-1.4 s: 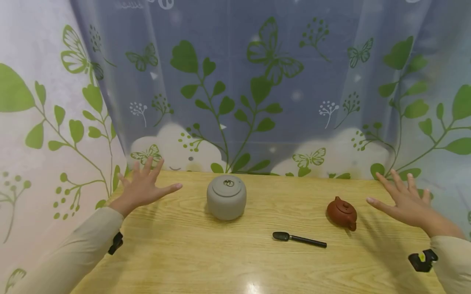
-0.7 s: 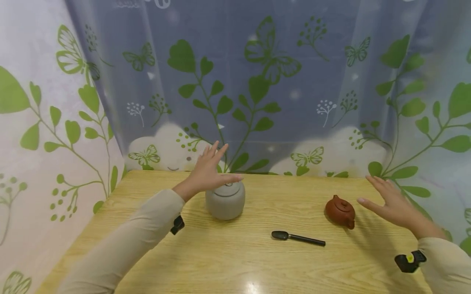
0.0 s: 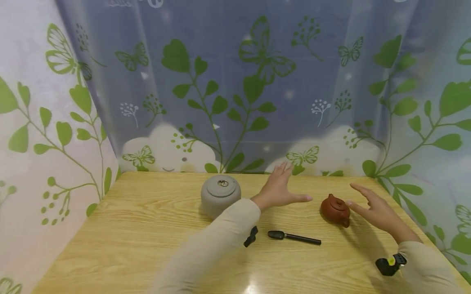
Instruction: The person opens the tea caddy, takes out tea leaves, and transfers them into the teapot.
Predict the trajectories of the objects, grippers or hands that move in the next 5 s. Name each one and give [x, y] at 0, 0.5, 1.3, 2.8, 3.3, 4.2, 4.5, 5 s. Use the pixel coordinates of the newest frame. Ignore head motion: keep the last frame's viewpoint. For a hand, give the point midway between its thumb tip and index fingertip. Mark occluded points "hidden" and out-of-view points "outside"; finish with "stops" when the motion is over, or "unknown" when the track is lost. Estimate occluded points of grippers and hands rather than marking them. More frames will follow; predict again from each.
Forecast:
small red teapot lid: [337, 204] [337, 204] [339, 204] [340, 205] [340, 207] [346, 202] [358, 205] [364, 217]
left hand: [298, 179] [321, 193] [331, 213] [335, 221] [329, 220] [323, 217] stops
right hand: [343, 190] [339, 193] [336, 200] [334, 200] [334, 202] [342, 198] [352, 199] [359, 210]

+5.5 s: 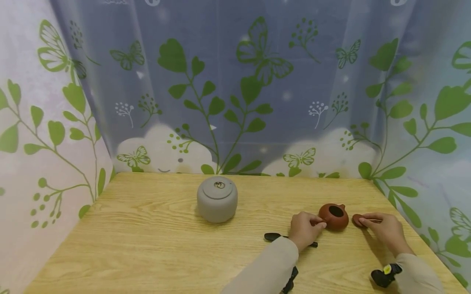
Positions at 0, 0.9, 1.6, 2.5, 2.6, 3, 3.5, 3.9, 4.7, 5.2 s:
grey tea caddy lid with ring pull: [218, 187] [218, 187] [218, 187] [218, 187] [218, 188] [217, 187] [217, 187] [217, 187] [245, 181] [254, 196]
left hand: [321, 219] [298, 195] [245, 178] [211, 190] stops
right hand: [354, 213] [329, 190] [278, 178] [223, 184] [221, 185] [218, 185] [218, 184] [218, 183] [245, 178] [254, 191]

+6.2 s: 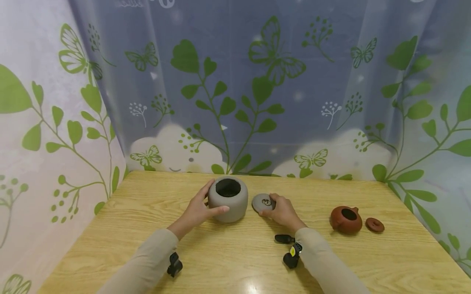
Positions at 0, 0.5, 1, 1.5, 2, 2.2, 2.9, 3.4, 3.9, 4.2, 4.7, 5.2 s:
black tea scoop: [290, 239] [290, 239] [290, 239] [290, 239] [290, 239] [290, 239] [301, 239] [301, 237] [296, 222] [294, 212] [289, 206] [274, 193]
right hand: [264, 200] [264, 199] [273, 198] [290, 206] [301, 221] [301, 228] [301, 238] [302, 236] [296, 219] [295, 208] [291, 199] [279, 188]

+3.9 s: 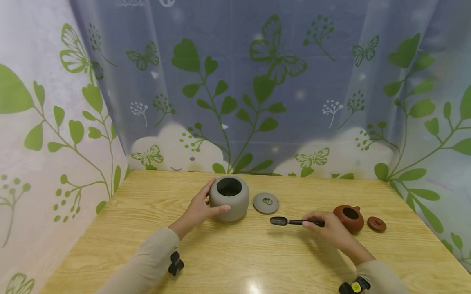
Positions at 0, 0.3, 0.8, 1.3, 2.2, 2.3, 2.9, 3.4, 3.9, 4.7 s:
black tea scoop: [297, 222] [295, 211] [290, 205] [276, 192] [249, 180] [246, 180] [240, 183] [240, 185] [240, 186] [243, 183]
right hand: [298, 218] [296, 207] [293, 198] [280, 187] [254, 175] [250, 175] [237, 179] [239, 184] [241, 185] [246, 179]

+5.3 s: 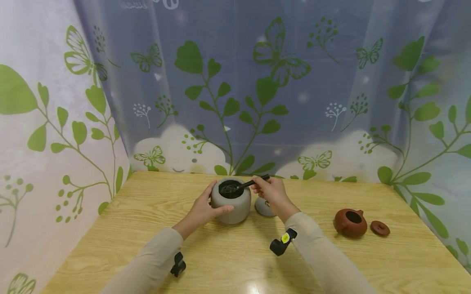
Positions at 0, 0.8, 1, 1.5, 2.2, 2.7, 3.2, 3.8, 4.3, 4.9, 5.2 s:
black tea scoop: [248, 184] [250, 184] [251, 182] [281, 178] [330, 184] [364, 198] [380, 213] [381, 218] [378, 214] stops
scoopful of dark green tea leaves: [230, 189] [231, 188] [230, 185] [263, 179] [309, 182] [340, 195] [356, 209] [356, 216] [355, 217] [353, 218] hidden
right hand: [252, 178] [255, 177] [261, 175] [287, 172] [334, 179] [365, 193] [381, 207] [381, 212] [378, 209] stops

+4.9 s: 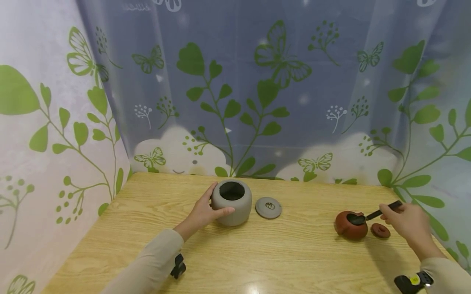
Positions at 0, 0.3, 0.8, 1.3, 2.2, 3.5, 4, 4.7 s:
black tea scoop: [375, 214] [378, 215] [376, 209] [345, 196] [274, 185] [245, 187] stops
right hand: [374, 209] [377, 209] [374, 204] [347, 189] [280, 178] [240, 185] [242, 190] [246, 186]

